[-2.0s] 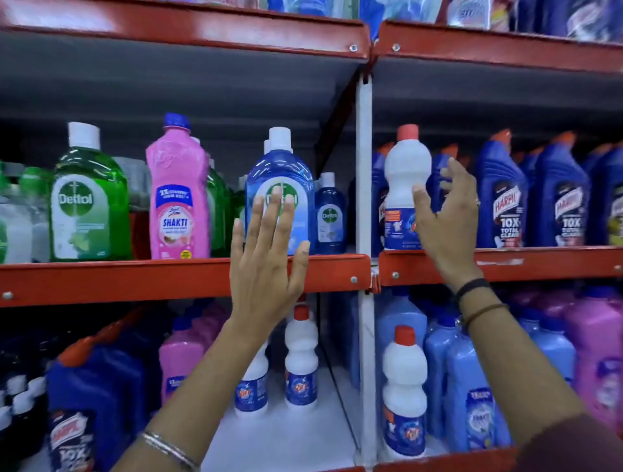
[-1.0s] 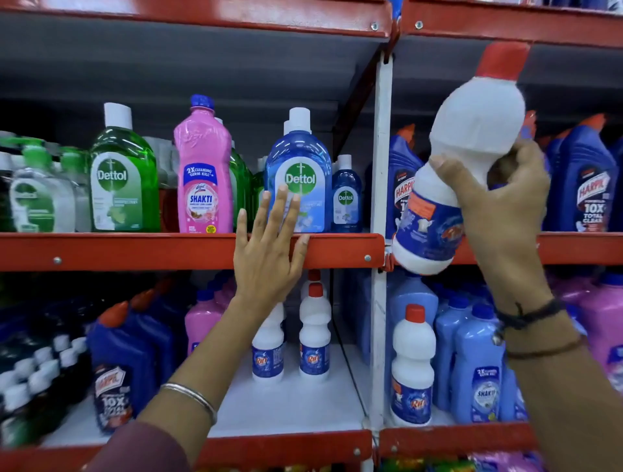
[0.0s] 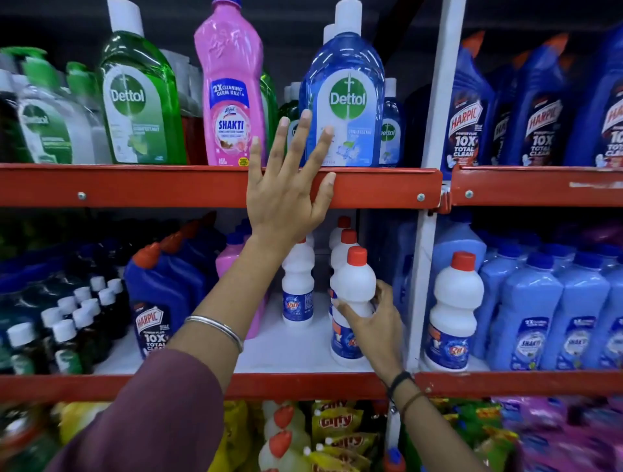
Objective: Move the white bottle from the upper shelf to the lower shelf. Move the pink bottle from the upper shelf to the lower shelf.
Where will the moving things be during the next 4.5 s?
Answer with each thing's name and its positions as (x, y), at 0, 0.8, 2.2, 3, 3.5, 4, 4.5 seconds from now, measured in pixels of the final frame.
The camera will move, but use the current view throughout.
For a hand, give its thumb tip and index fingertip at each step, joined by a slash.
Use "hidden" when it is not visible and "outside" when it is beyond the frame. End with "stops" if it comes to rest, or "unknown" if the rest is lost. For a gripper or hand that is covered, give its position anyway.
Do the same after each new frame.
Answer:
white bottle with red cap: (352, 305) (341, 314) stops
white bottle with red cap: (454, 311) (455, 309) (290, 302) (292, 308) stops
pink Shakti bottle with blue cap: (231, 88) (231, 88) (231, 88) (231, 88) (229, 86) (262, 34) (226, 205)
left hand: (330, 169)/(323, 125) (328, 170)/(321, 126) (234, 175)/(225, 136) (213, 179)/(199, 133) (164, 174)/(147, 130) (163, 175)/(148, 132) (157, 179)/(146, 137)
right hand: (335, 302)/(370, 281) (437, 307)/(485, 285) (268, 298)/(306, 275) (269, 262)/(305, 242) (220, 114)/(250, 104) (237, 73)/(282, 57) (211, 248)/(248, 213)

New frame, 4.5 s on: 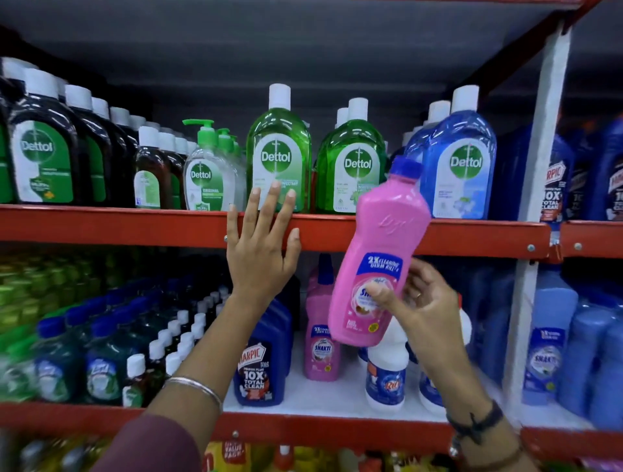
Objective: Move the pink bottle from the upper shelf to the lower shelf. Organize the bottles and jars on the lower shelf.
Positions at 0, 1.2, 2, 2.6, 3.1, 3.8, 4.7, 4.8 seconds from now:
white bottle with red cap: (440, 375) (440, 375) (440, 375) (449, 348) stops
white bottle with red cap: (387, 365) (387, 365) (387, 365) (387, 365) (387, 365) (395, 344) stops
pink Shakti bottle with blue cap: (381, 253) (324, 348) stops
left hand: (292, 226)/(287, 190) (289, 227)/(285, 194) (438, 363)/(440, 342) (426, 354)/(434, 342) (378, 359)/(384, 344) (368, 358)/(377, 341) (287, 354)/(305, 335) (287, 355)/(305, 336)
right hand: (372, 292)/(387, 260) (322, 379)/(333, 349) (498, 358)/(474, 347) (493, 363)/(462, 358) (436, 379)/(422, 361) (437, 369)/(410, 358) (367, 363)/(345, 351) (366, 362)/(345, 351)

